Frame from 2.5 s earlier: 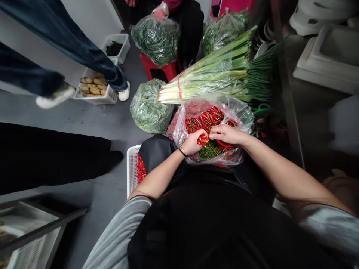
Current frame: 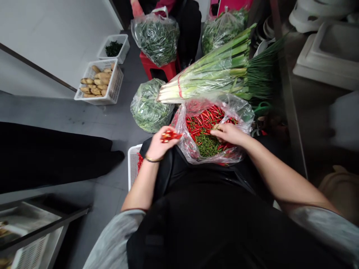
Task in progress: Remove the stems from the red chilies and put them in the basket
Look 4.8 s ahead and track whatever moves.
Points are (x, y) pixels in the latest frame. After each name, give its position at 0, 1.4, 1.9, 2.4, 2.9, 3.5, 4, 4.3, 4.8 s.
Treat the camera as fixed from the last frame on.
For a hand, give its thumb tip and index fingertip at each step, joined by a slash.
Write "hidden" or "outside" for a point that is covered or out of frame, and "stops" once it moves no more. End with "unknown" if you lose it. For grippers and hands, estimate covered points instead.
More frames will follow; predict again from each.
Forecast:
handful of red chilies: hidden hidden (201, 140) (197, 136) (194, 133) (198, 134) (192, 140) (202, 140) (195, 138)
left hand: (179, 142)/(174, 133) (198, 130)/(200, 128) (202, 142)/(204, 150) (200, 155)/(198, 156) (203, 135)/(200, 136) (205, 129)/(203, 134) (199, 143)/(196, 141) (211, 144)/(202, 148) (197, 143)/(199, 141)
right hand: (209, 130)/(214, 136) (206, 132)/(207, 132) (206, 144)/(205, 148) (207, 153)/(207, 156) (207, 141)/(204, 138) (203, 129)/(204, 134) (195, 134)/(199, 135) (203, 134)/(208, 140) (199, 126)/(200, 125)

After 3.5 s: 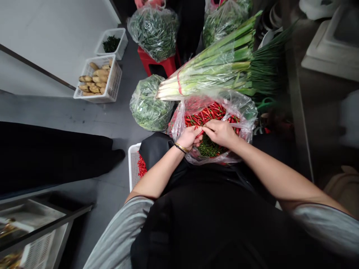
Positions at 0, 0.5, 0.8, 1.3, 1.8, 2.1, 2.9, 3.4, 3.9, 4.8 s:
handful of red chilies: (199, 133) (192, 139) (202, 140) (196, 137) (194, 145) (196, 136) (196, 137) (203, 135) (183, 137) (200, 144)
left hand: (206, 128)/(204, 133) (200, 142)/(196, 141) (212, 144)/(202, 147) (198, 142)/(200, 140) (201, 140)/(199, 146) (201, 139)/(203, 135) (206, 144)/(201, 144) (208, 141)/(202, 138) (189, 134)/(191, 133) (213, 150)/(205, 150)
right hand: (204, 128)/(205, 133) (195, 132)/(200, 134) (204, 133)/(209, 139) (200, 124)/(201, 123) (203, 135)/(205, 133) (212, 138)/(213, 140) (222, 132)/(225, 144) (211, 136)/(210, 137) (205, 133)/(208, 131) (207, 143)/(217, 150)

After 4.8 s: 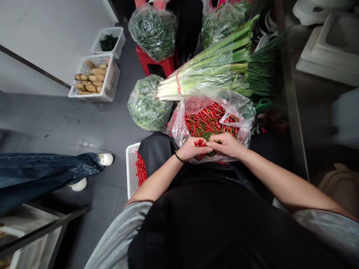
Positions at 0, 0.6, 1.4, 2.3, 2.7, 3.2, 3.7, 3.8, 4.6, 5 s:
handful of red chilies: (200, 143) (189, 137) (190, 131) (193, 134) (195, 144) (192, 145) (187, 137) (190, 138) (186, 136) (200, 131)
left hand: (213, 150)/(204, 150) (200, 138)/(193, 137) (200, 128)/(197, 128) (203, 139)/(199, 139) (205, 150)/(198, 151) (200, 140)/(196, 143) (196, 130)/(192, 136) (200, 135)/(194, 140) (197, 135)/(192, 135) (210, 135)/(202, 136)
right hand: (206, 143)/(216, 149) (212, 125)/(210, 127) (207, 137)/(209, 139) (201, 133)/(205, 137) (201, 141)/(205, 144) (195, 126)/(199, 124) (197, 137)/(201, 138) (199, 146)/(204, 149) (204, 139)/(203, 135) (208, 125)/(210, 124)

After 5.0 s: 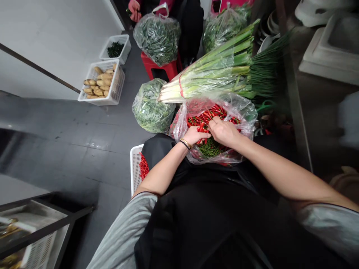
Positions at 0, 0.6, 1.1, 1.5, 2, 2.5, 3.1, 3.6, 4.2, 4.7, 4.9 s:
handful of red chilies: (203, 132) (185, 136) (191, 138) (188, 147) (178, 137) (188, 142) (198, 138) (188, 140) (186, 141) hidden hidden
left hand: (212, 137)/(205, 138) (194, 138)/(191, 139) (199, 134)/(195, 134) (194, 146)/(193, 142) (188, 137)/(185, 134) (197, 138)/(194, 138) (209, 140)/(203, 136) (198, 138)/(194, 135) (192, 148)/(192, 140) (140, 153)/(134, 152) (150, 139)/(144, 133)
right hand: (210, 127)/(212, 126) (210, 135)/(212, 136) (199, 141)/(201, 145) (202, 169)/(209, 172) (204, 139)/(206, 139) (201, 144)/(207, 145) (203, 134)/(208, 136) (203, 129)/(207, 129) (212, 150)/(215, 150) (208, 135)/(209, 135) (222, 127)/(221, 120)

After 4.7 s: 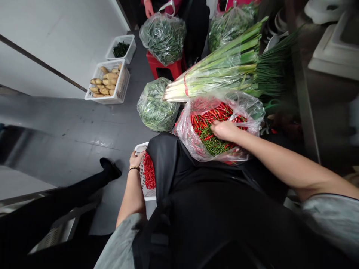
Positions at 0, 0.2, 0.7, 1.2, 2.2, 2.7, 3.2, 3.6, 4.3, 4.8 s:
clear plastic bag of red chilies: (219, 127) (219, 127) (217, 126) (220, 124) (223, 119) (222, 124) (217, 128) (223, 127) stops
handful of red chilies: hidden hidden hidden hidden hidden hidden hidden (218, 151) (210, 127) (203, 131)
left hand: (145, 150)/(138, 148) (155, 135)/(149, 129) (181, 116)/(181, 120) (186, 116)/(185, 122) (178, 120)/(176, 124) (183, 113)/(180, 110) (203, 170)/(205, 168) (220, 152)/(216, 152) (218, 128)/(216, 132) (209, 135)/(204, 135)
right hand: (213, 132)/(214, 132) (227, 124)/(227, 117) (253, 120)/(250, 126) (263, 112)/(259, 120) (262, 123)/(260, 136) (257, 116)/(256, 123) (217, 126)/(218, 127) (222, 152)/(224, 158) (215, 123)/(216, 126) (209, 127)/(207, 126)

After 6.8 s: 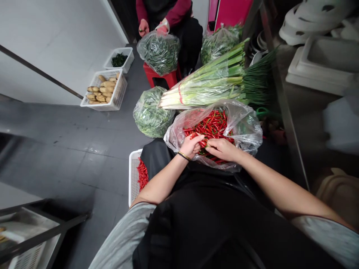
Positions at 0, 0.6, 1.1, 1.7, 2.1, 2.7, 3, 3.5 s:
handful of red chilies: (195, 137) (191, 137) (196, 140) (197, 147) (186, 142) (202, 135) (194, 141) (190, 130)
left hand: (204, 136)/(200, 139) (196, 132)/(197, 136) (204, 137)/(201, 140) (204, 142)/(201, 143) (191, 133)/(191, 137) (211, 141)/(205, 139) (201, 148)/(199, 145) (196, 134)/(196, 129)
right hand: (206, 149)/(214, 152) (210, 141)/(216, 147) (202, 142)/(207, 146) (203, 149)/(208, 154) (203, 133)/(211, 137) (205, 127)/(213, 134) (200, 129)/(205, 135) (199, 131)/(202, 134)

